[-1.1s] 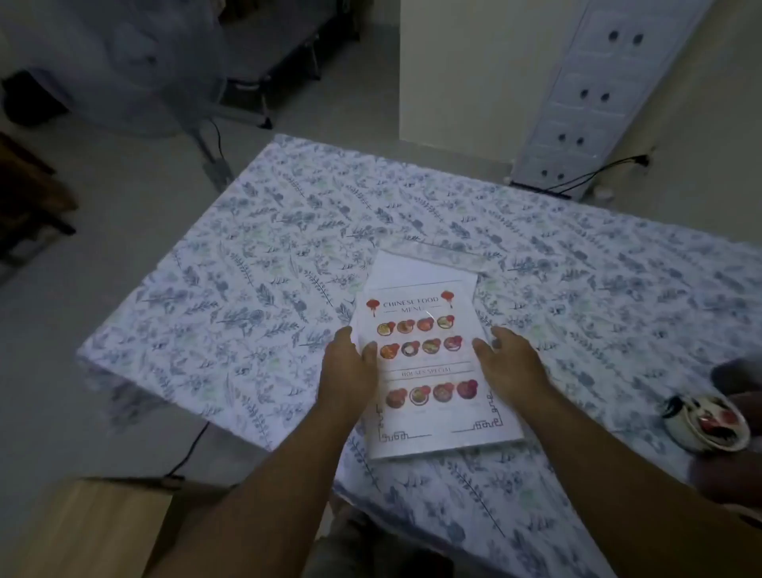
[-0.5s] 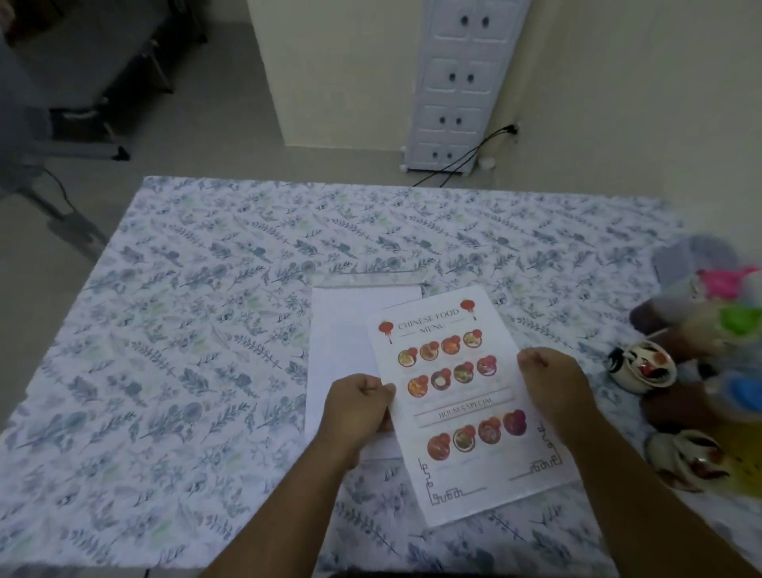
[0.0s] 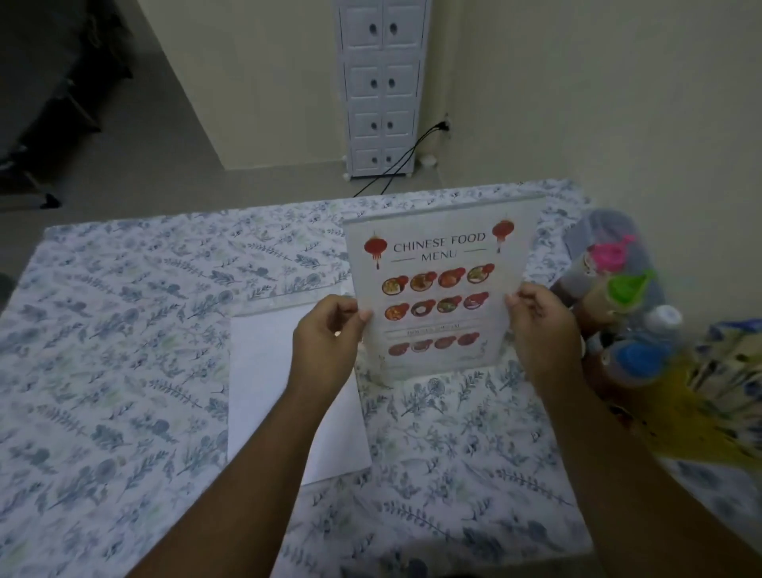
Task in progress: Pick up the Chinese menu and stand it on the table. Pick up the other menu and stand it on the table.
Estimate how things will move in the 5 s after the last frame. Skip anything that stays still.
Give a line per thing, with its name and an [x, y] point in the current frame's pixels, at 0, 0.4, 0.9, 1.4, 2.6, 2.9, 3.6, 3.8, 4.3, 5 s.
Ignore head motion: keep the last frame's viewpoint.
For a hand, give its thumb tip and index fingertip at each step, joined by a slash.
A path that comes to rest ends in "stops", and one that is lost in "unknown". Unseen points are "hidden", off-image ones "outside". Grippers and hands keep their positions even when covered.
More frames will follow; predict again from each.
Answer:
Thai food menu in clear stand: [292, 387] [292, 387] [292, 387] [292, 387] [256, 369] [226, 341] [232, 340] [233, 337] [223, 343] [218, 344]
left hand: [364, 316]/[368, 317] [369, 320]/[370, 327] [369, 325]/[365, 324] [248, 423]/[228, 418] [158, 395]/[164, 377] [130, 339]/[130, 337] [144, 359]/[150, 351] [144, 355]/[150, 346] [135, 370]/[133, 346] [342, 433]/[316, 368]
right hand: [512, 300]/[507, 297] [510, 300]/[502, 301] [505, 311]/[519, 299] [351, 420]/[363, 402] [343, 380]/[326, 360] [302, 314]/[292, 318] [301, 330]/[299, 334] [304, 329]/[302, 334] [296, 342]/[300, 321] [414, 418]/[446, 361]

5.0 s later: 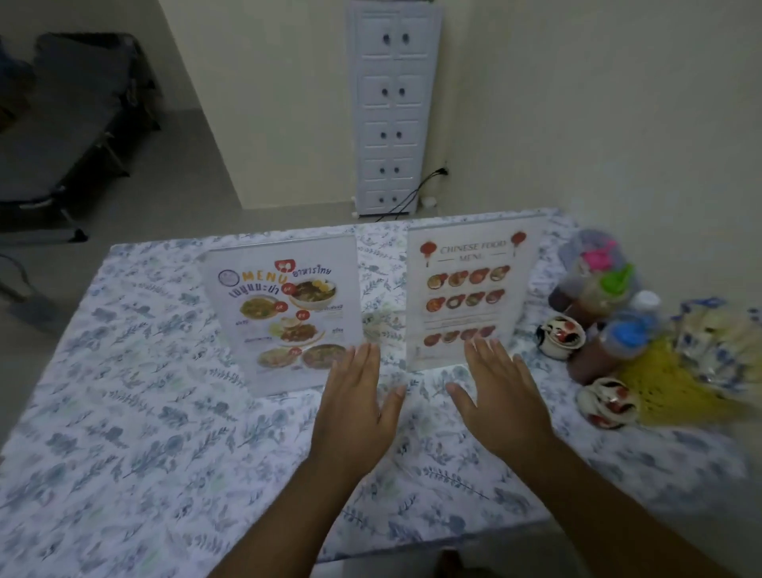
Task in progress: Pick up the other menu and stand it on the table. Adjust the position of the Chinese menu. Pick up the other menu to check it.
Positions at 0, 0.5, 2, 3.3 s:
Chinese food menu in clear stand: [466, 296] [466, 295] [530, 182] hidden
left hand: [402, 379]/[374, 336] [417, 300]/[412, 292] [496, 175]/[490, 177] [233, 342]/[200, 328]
right hand: [454, 376]/[476, 335] [510, 290]/[515, 278] [568, 174]/[567, 181] [352, 317]/[355, 322]

